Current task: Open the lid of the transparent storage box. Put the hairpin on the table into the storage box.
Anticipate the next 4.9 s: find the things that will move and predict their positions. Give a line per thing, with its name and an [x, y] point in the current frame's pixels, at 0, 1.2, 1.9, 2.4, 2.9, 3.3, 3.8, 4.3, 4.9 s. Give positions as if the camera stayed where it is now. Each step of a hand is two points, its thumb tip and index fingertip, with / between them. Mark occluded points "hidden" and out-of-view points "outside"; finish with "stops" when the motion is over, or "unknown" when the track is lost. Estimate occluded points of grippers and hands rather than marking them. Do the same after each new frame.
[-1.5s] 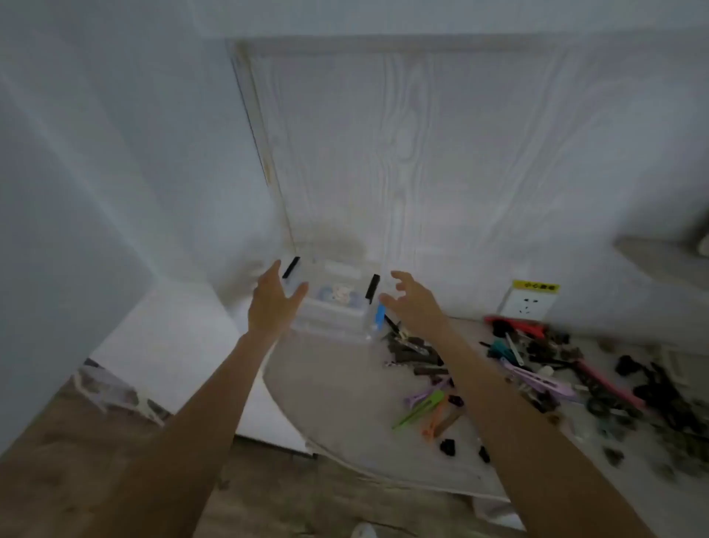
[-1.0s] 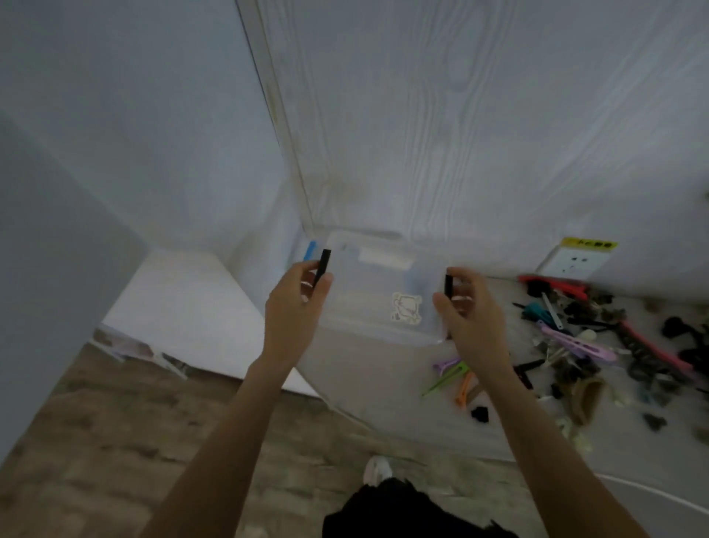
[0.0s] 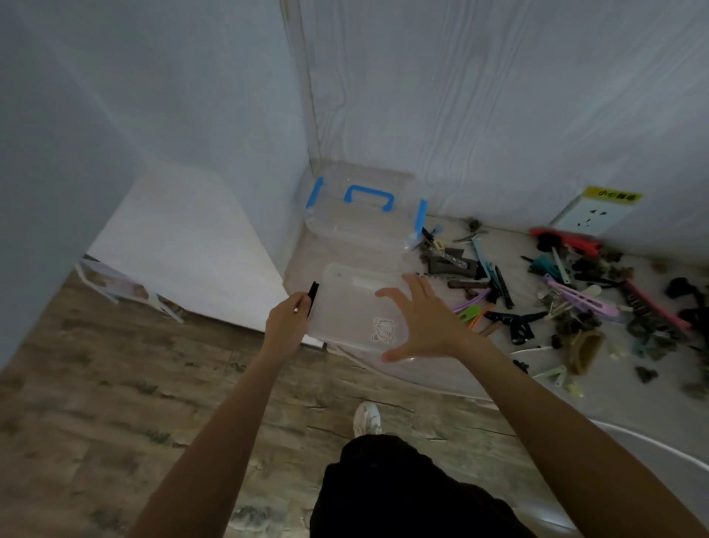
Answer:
clear box with black latches: [361, 313] [351, 305] [352, 298] stops
clear box lid with blue handle: [367, 206] [367, 206] [370, 216] [371, 217] [369, 185] [371, 176] [362, 179] stops
left hand: [305, 298]/[311, 306] [312, 285]/[290, 264] [323, 203]/[313, 207] [314, 201]/[308, 195] [311, 192]/[314, 212] [307, 225]/[303, 214] [307, 286]/[291, 269] [314, 280]/[303, 266] [466, 325]/[465, 291]
right hand: [380, 358]/[377, 291] [407, 257]/[417, 253] [414, 215]/[430, 210] [408, 259]/[411, 233] [414, 184]/[413, 180] [415, 151]/[415, 155] [416, 283]/[424, 263] [405, 290]/[415, 267] [549, 399]/[545, 370]

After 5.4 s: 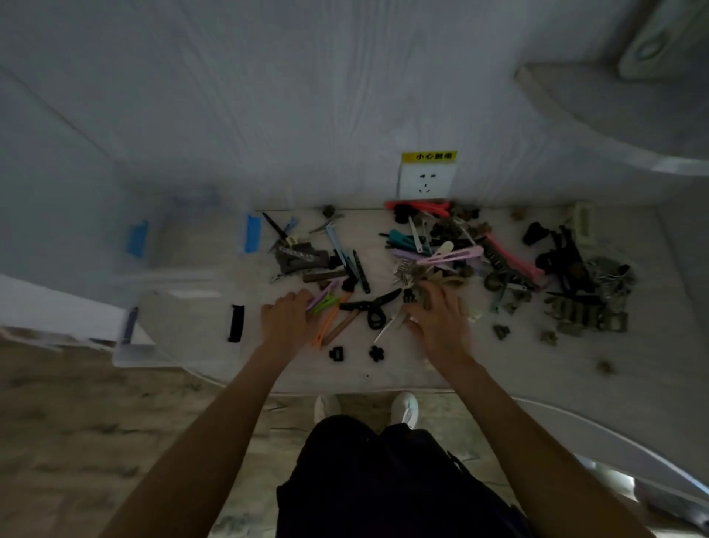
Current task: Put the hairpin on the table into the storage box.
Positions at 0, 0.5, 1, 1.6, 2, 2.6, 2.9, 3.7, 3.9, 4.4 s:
bunch of green, purple and orange hair clips: [326, 305] [332, 311] [320, 309] [190, 322] [196, 332] [195, 325] stops
slim white hair clip: [387, 327] [387, 327] [377, 340] [346, 290] [205, 293] [197, 304] [193, 308] stops
large black claw clip: [372, 308] [372, 308] [372, 308] [372, 308] [372, 308] [372, 308] [372, 308] [367, 283] [365, 284] [374, 280]
gray-brown rectangular claw clip: [301, 258] [301, 258] [301, 258] [301, 258] [301, 258] [301, 258] [301, 258] [317, 255] [325, 237] [327, 223]
left hand: [315, 308]/[308, 300] [336, 314]/[321, 306] [326, 315]/[315, 310] [209, 327]/[208, 320] [202, 331]/[203, 313] [164, 292]/[178, 281] [338, 325]/[329, 304] [312, 261]/[312, 234] [324, 251]/[315, 227] [343, 232]/[327, 220]
right hand: [413, 331]/[411, 319] [409, 322]/[407, 321] [394, 330]/[384, 332] [352, 296]/[353, 295] [206, 293]/[214, 292] [217, 309]/[214, 306] [377, 303]/[375, 289] [370, 285]/[374, 266] stops

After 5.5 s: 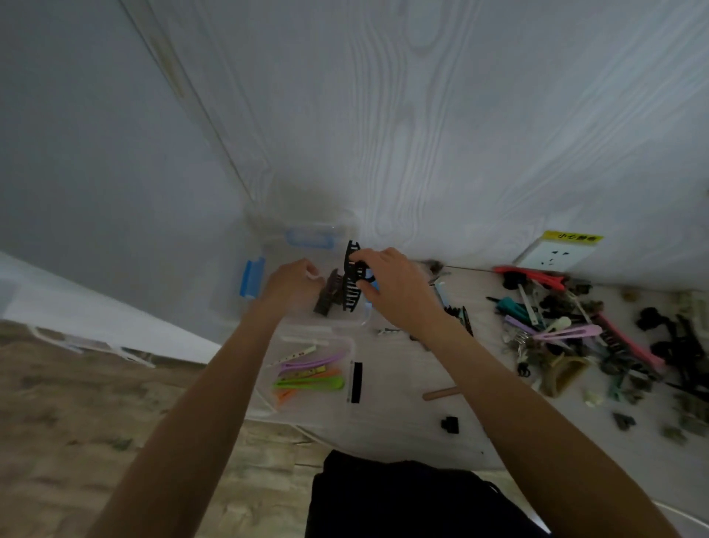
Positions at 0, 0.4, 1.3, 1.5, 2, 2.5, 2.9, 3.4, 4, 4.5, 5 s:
large black claw clip: [353, 275] [311, 284] [291, 285] stops
bunch of pink and cream hair clips: [567, 331] [567, 331] [567, 331] [567, 331] [566, 334] [539, 336] [541, 322] [544, 307] [414, 339] [311, 366] [300, 373]
tan claw clip: [564, 374] [564, 374] [564, 374] [553, 367] [571, 390] [558, 381] [567, 387] [559, 381] [476, 329] [361, 268] [316, 288]
left hand: [325, 280]/[315, 276] [293, 261]/[296, 253] [461, 351]/[460, 316] [489, 342]/[483, 308] [542, 345]/[550, 329] [526, 338]/[519, 316] [534, 342]/[528, 313] [537, 317]/[539, 297] [403, 345]/[399, 325] [312, 373]/[307, 354] [281, 331]/[286, 315]
right hand: [360, 276]/[354, 255] [314, 278]/[316, 259] [511, 361]/[507, 346] [557, 370]/[559, 344] [579, 402]/[592, 379] [576, 391]/[586, 368] [582, 399]/[598, 380] [580, 393]/[594, 375] [488, 341]/[503, 322] [361, 286]/[379, 261] [340, 275]/[323, 250]

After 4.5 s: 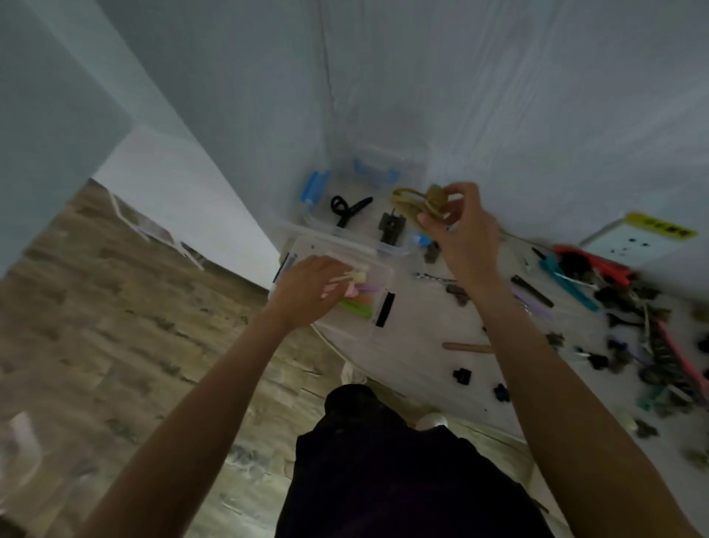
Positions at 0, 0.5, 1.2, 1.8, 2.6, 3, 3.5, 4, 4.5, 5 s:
bunch of pink and cream hair clips: [348, 282] [330, 284] stops
tan claw clip: [420, 203] [368, 220] stops
flat light brown hair clip: [466, 347] [466, 347] [456, 347] [537, 313] hidden hidden hidden hidden hidden hidden
bunch of dark brown and silver hair clips: [438, 280] [438, 280] [460, 293] [471, 296] [465, 290] [460, 279] [452, 277] [463, 267] [339, 285] hidden
bunch of dark and lilac flat hair clips: [532, 296] [532, 296] [532, 296] [532, 296] [515, 291] [517, 292] [528, 281] [515, 287] [374, 276] [340, 273]
left hand: [349, 283]/[347, 269] [330, 239]/[338, 228] [443, 280]/[455, 272] [474, 292]/[480, 287] [475, 292]/[472, 280] [468, 276]/[469, 268] [453, 273]/[454, 264] [466, 268]/[470, 257] [348, 288]/[341, 275] [396, 282]/[401, 275]
right hand: [417, 214]/[442, 195] [397, 205]/[388, 177] [477, 352]/[475, 346] [557, 321]/[554, 320] [507, 286]/[528, 280] [521, 294]/[530, 287] [550, 311]/[546, 305] [531, 293]/[515, 293] [384, 274]/[373, 256] [430, 296]/[417, 288]

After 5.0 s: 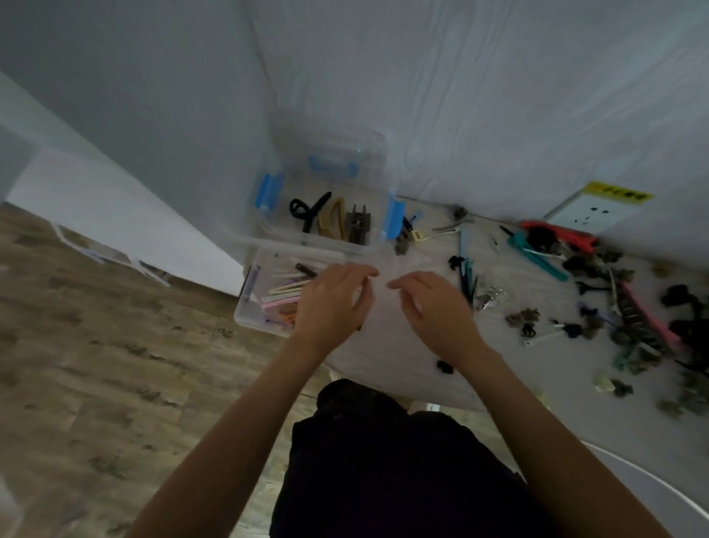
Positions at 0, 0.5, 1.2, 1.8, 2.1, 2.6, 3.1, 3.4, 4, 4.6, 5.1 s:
bunch of light blue and dark green hair clips: [464, 264] [464, 264] [472, 251] [463, 255] [464, 260] [482, 258] [460, 233] [446, 249] [310, 296] hidden hidden
bunch of teal and black long hair clips: [536, 254] [536, 254] [527, 258] [514, 245] [513, 263] [518, 270] [483, 234] [502, 236] [348, 282] [311, 290] [311, 290]
left hand: [369, 284]/[373, 275] [471, 249]/[455, 221] [470, 254]/[464, 238] [479, 270]/[448, 250] [472, 268]/[452, 253] [474, 260]/[468, 246] [458, 244]/[450, 245] [442, 259]/[434, 245] [312, 312]/[316, 282] [317, 276]/[320, 264] [438, 270]/[431, 236]
right hand: [406, 293]/[392, 286] [530, 271]/[539, 246] [550, 275]/[542, 263] [516, 249]/[529, 238] [514, 271]/[530, 264] [531, 276]/[530, 269] [483, 240]/[496, 235] [496, 243]/[507, 251] [343, 288]/[355, 284] [350, 286]/[347, 280] [486, 300]/[487, 294]

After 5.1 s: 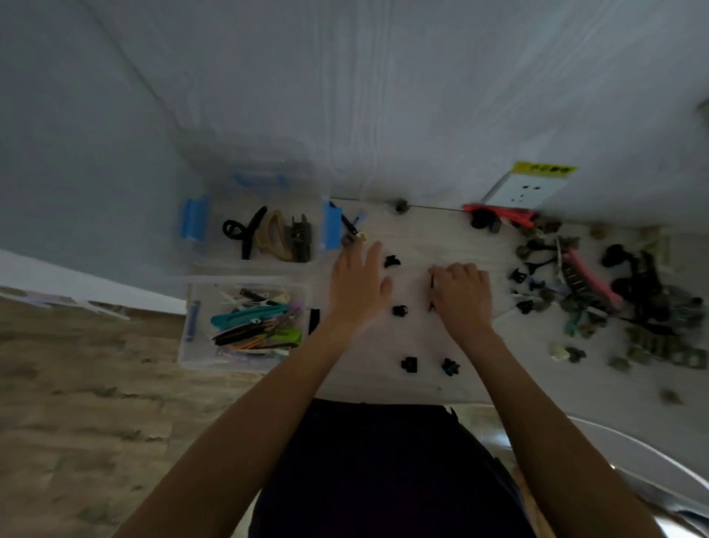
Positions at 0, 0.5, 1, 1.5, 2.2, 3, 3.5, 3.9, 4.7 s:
slim black pointed hair clip: [347, 222] [406, 231] [429, 242] [420, 233] [412, 236] [518, 285] [508, 309] [524, 287] [524, 279]
thin black hair clip: [432, 288] [445, 259] [452, 249] [429, 250] [435, 256] [598, 322] hidden hidden [576, 304]
left hand: [387, 271]/[375, 238] [410, 269]/[406, 253] [421, 242]/[417, 236] [421, 242]/[413, 228] [411, 243]/[413, 238] [520, 284]/[519, 276] [508, 310]/[504, 300] [519, 285]/[511, 279] [523, 289]/[509, 282]
right hand: [440, 292]/[441, 285] [449, 269]/[445, 265] [459, 256]/[455, 253] [443, 253]/[434, 251] [455, 258]/[450, 254] [595, 326]/[597, 325] [561, 281]/[558, 284] [559, 276]/[560, 277] [576, 318]/[585, 312]

